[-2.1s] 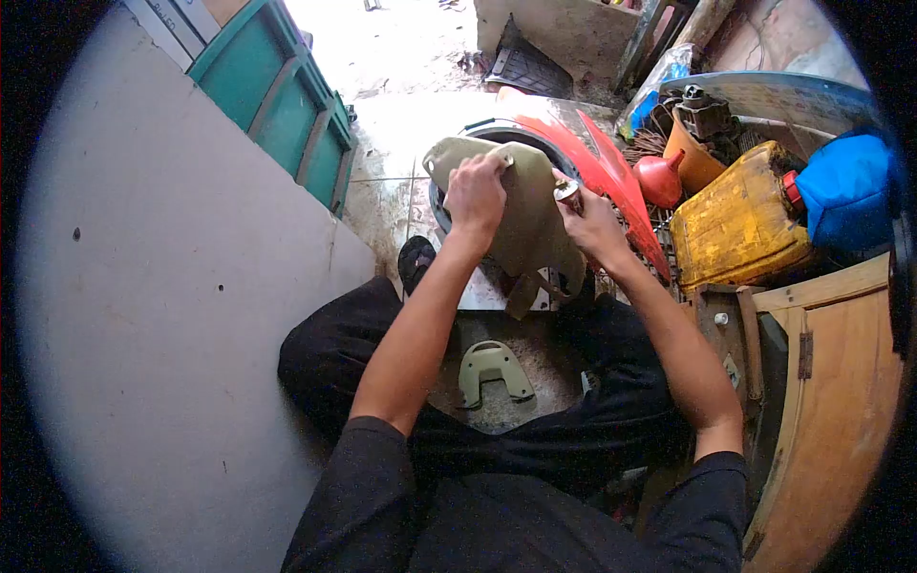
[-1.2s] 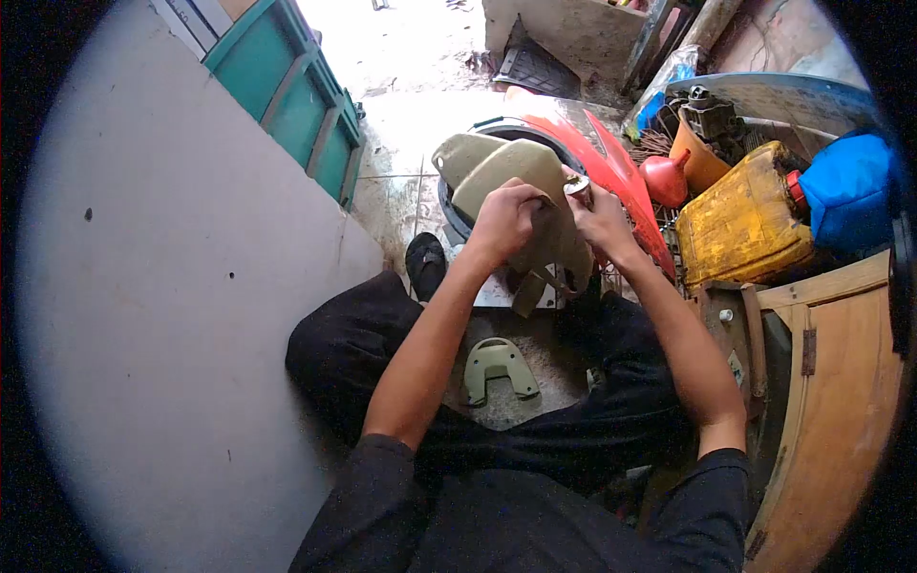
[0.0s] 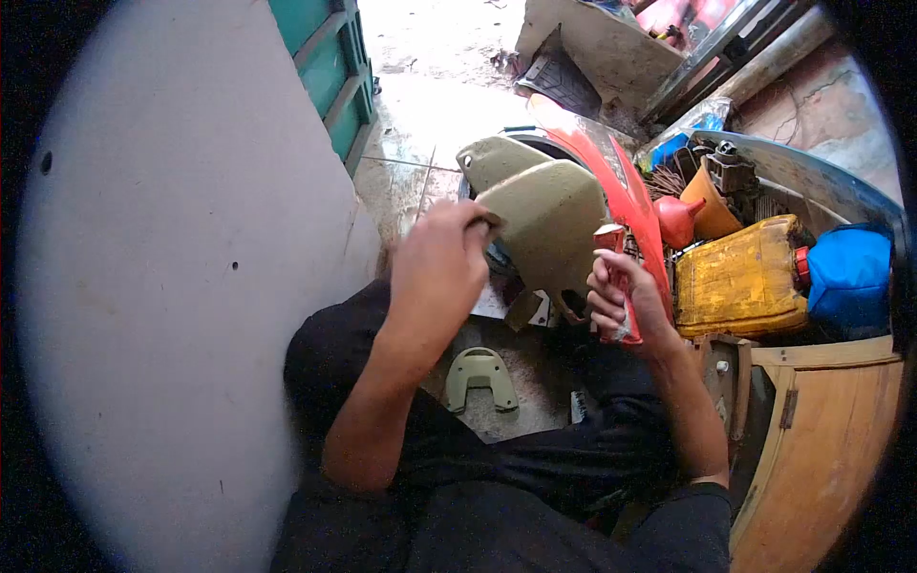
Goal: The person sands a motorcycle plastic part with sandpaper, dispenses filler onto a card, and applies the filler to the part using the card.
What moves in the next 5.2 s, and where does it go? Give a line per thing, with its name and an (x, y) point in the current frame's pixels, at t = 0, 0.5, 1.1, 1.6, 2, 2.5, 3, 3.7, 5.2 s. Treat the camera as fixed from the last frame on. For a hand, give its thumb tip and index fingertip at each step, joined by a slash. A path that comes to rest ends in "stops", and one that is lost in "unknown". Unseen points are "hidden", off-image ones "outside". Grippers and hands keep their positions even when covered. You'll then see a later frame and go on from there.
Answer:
red and white filler tube: (616, 279) (599, 280) (594, 285) (590, 294) (591, 292) (593, 292) (514, 251) (467, 233) (459, 230)
filler-stained playing card: (489, 221) (533, 279) (545, 264) (559, 270) (561, 269) (535, 270) (515, 246) (482, 207) hidden
left hand: (479, 228)/(483, 222) (523, 278)/(524, 273) (541, 250)/(538, 246) (555, 254)/(556, 252) (559, 249)/(558, 251) (527, 252)/(540, 265) (497, 230)/(511, 231) (466, 206)/(479, 225) (453, 195)/(464, 212)
right hand: (609, 249)/(608, 277) (573, 285)/(585, 308) (580, 290)/(583, 295) (574, 305)/(579, 305) (573, 298)/(576, 302) (593, 271)/(576, 266) (655, 170)/(630, 165) (586, 187)/(578, 198) (573, 233)/(565, 226)

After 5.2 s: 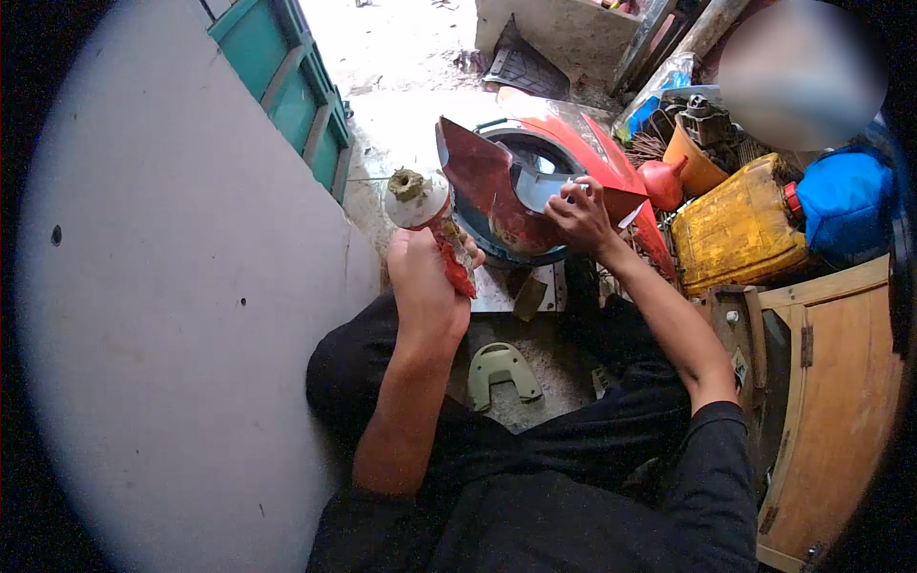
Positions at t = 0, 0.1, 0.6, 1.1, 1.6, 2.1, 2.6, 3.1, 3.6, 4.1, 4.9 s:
olive and red motorcycle plastic cover: (516, 208) (513, 213) (504, 198) (547, 180) (555, 193) (581, 193) (553, 182) (541, 196) stops
red and white filler tube: (440, 232) (441, 231) (442, 234) (435, 232) (416, 234) (381, 232) (380, 234) (391, 240) (407, 232) (584, 278) (584, 256)
filler-stained playing card: hidden hidden hidden hidden hidden (398, 192) (399, 191) (409, 193) (416, 193) (526, 251) (549, 263)
left hand: (427, 201)/(442, 215) (425, 199)/(441, 214) (427, 214)/(435, 211) (418, 212)/(429, 211) (409, 213)/(418, 214) (376, 200)/(396, 204) (379, 199)/(400, 207) (389, 200)/(408, 211) (400, 202)/(416, 208) (515, 246)/(527, 254) (551, 245)/(549, 244)
right hand: (559, 215)/(549, 210) (553, 222)/(547, 219) (551, 212)/(547, 207) (610, 142)/(605, 156) (617, 203)/(588, 201) (652, 203)/(627, 191) (551, 184)/(559, 181) (533, 206)/(527, 199) (536, 236)/(531, 235) (548, 274)/(554, 264) (556, 261)/(568, 260)

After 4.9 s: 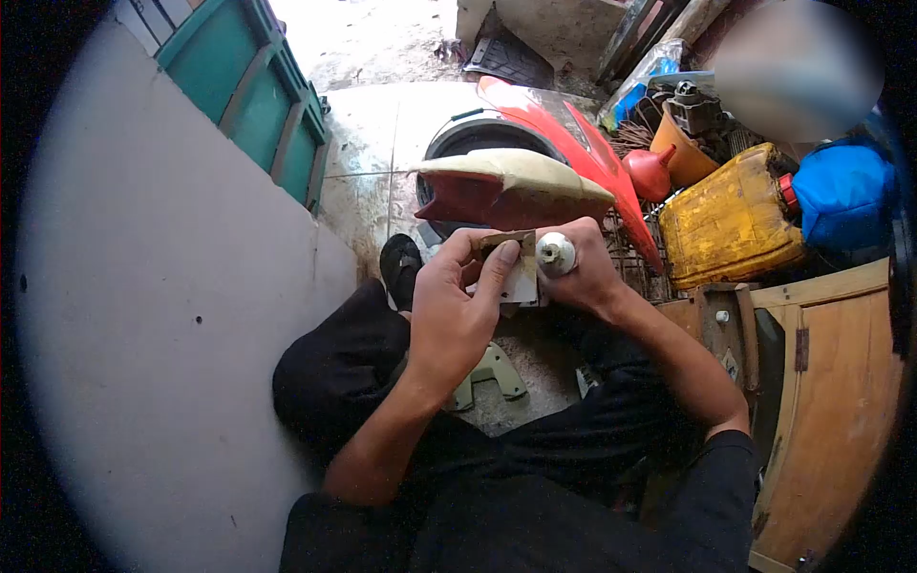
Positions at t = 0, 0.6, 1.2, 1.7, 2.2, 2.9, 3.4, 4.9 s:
red and white filler tube: (556, 256) (544, 253) (577, 233) (566, 250) (556, 268) stops
filler-stained playing card: (512, 268) (508, 260) (465, 238) (500, 256) (505, 269) (507, 276) hidden (505, 278)
left hand: (512, 248)/(512, 246) (507, 242)/(509, 240) (450, 217)/(457, 218) (491, 232)/(494, 231) (502, 244)/(508, 243) (505, 252)/(511, 248) unknown
right hand: (524, 262)/(538, 261) (544, 239)/(539, 227) (582, 185)/(550, 206) (532, 263)/(547, 281) (535, 290)/(538, 284) (540, 287)/(545, 283) (542, 288)/(542, 281) (537, 287)/(532, 267)

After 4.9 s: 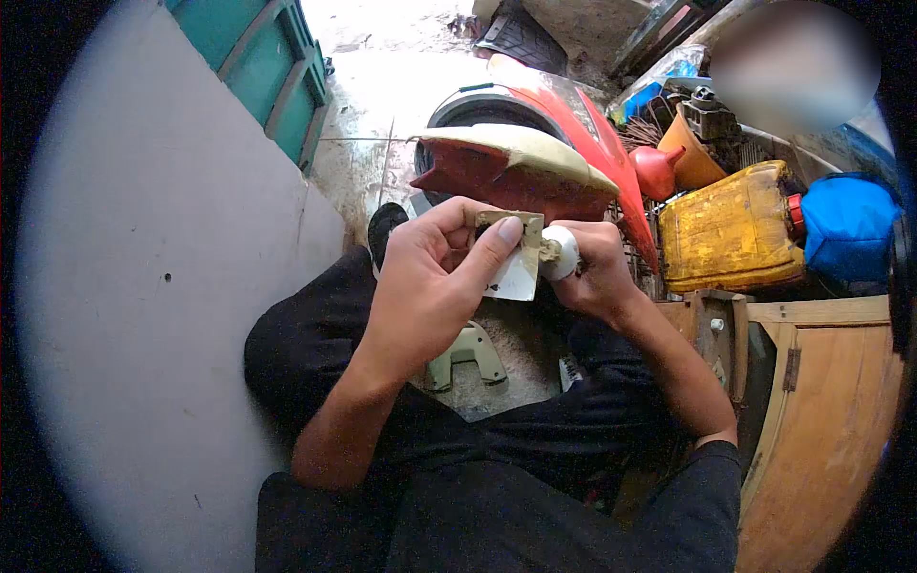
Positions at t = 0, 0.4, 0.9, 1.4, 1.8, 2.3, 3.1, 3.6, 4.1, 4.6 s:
red and white filler tube: (560, 252) (572, 267) (572, 260) (567, 256) (561, 246) (569, 212) (532, 232) stops
filler-stained playing card: (512, 256) (525, 272) (523, 266) (517, 260) (512, 256) (448, 201) (428, 154) (442, 140) (435, 153) (431, 137)
left hand: (511, 225)/(515, 229) (526, 239)/(530, 239) (526, 237)/(531, 238) unknown
right hand: (539, 270)/(536, 249) (548, 279)/(547, 256) (551, 273)/(552, 253) (543, 270)/(549, 251) (559, 248)/(571, 235) (562, 220)/(568, 214) (549, 245)/(527, 229) stops

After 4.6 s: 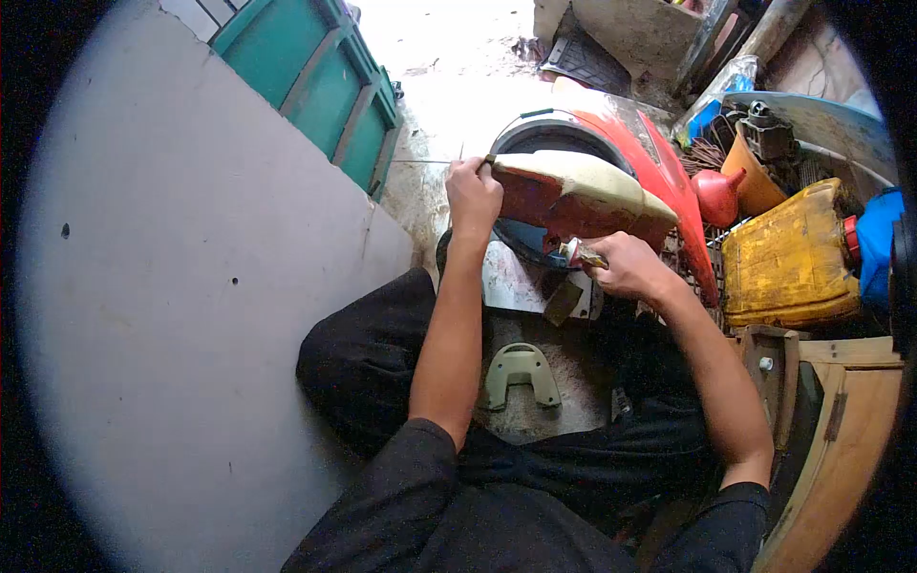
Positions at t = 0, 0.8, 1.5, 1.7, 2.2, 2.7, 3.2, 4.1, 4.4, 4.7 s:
filler-stained playing card: (487, 165) (475, 176) (484, 181) (476, 182) (476, 172) (547, 206) (474, 171) (465, 175) (471, 170) (495, 182)
left hand: (484, 169)/(484, 161) (468, 174)/(468, 170) (487, 194)/(485, 183) (470, 191)/(469, 184) (475, 174)/(477, 170) (533, 199)/(536, 186) (470, 171)/(468, 165) (463, 175)/(461, 169) (470, 172)/(470, 166) (496, 191)/(502, 179)

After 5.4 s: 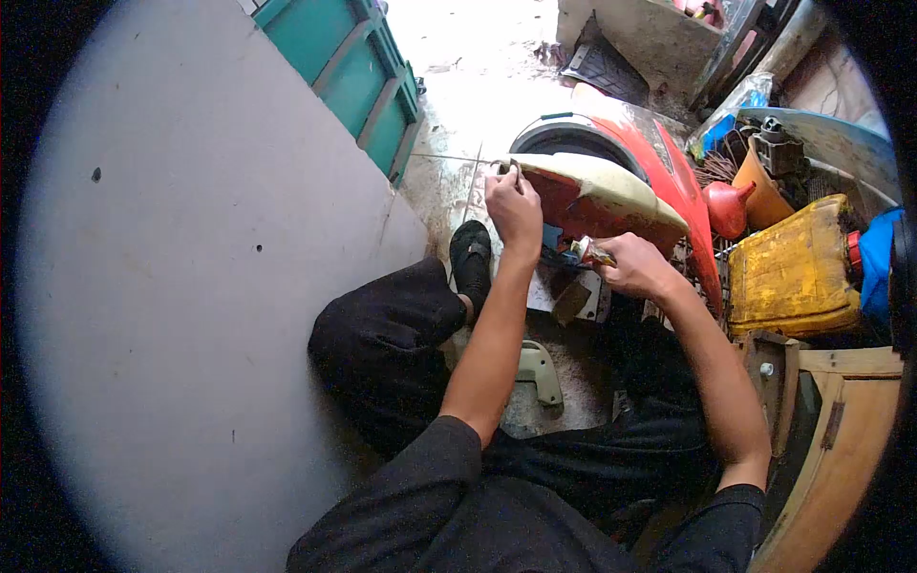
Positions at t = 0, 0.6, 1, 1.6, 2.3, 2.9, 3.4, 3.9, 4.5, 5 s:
filler-stained playing card: (513, 170) (493, 165) (529, 169) (530, 173) (511, 152) (508, 183) (553, 203) (506, 169) (523, 179) (515, 169)
left hand: (520, 178)/(516, 173) (496, 166)/(494, 166) (532, 176)/(532, 166) (533, 182)/(528, 174) (509, 161)/(510, 158) (512, 184)/(511, 180) (548, 203)/(551, 189) (504, 171)/(501, 165) (519, 177)/(520, 172) (516, 173)/(513, 169)

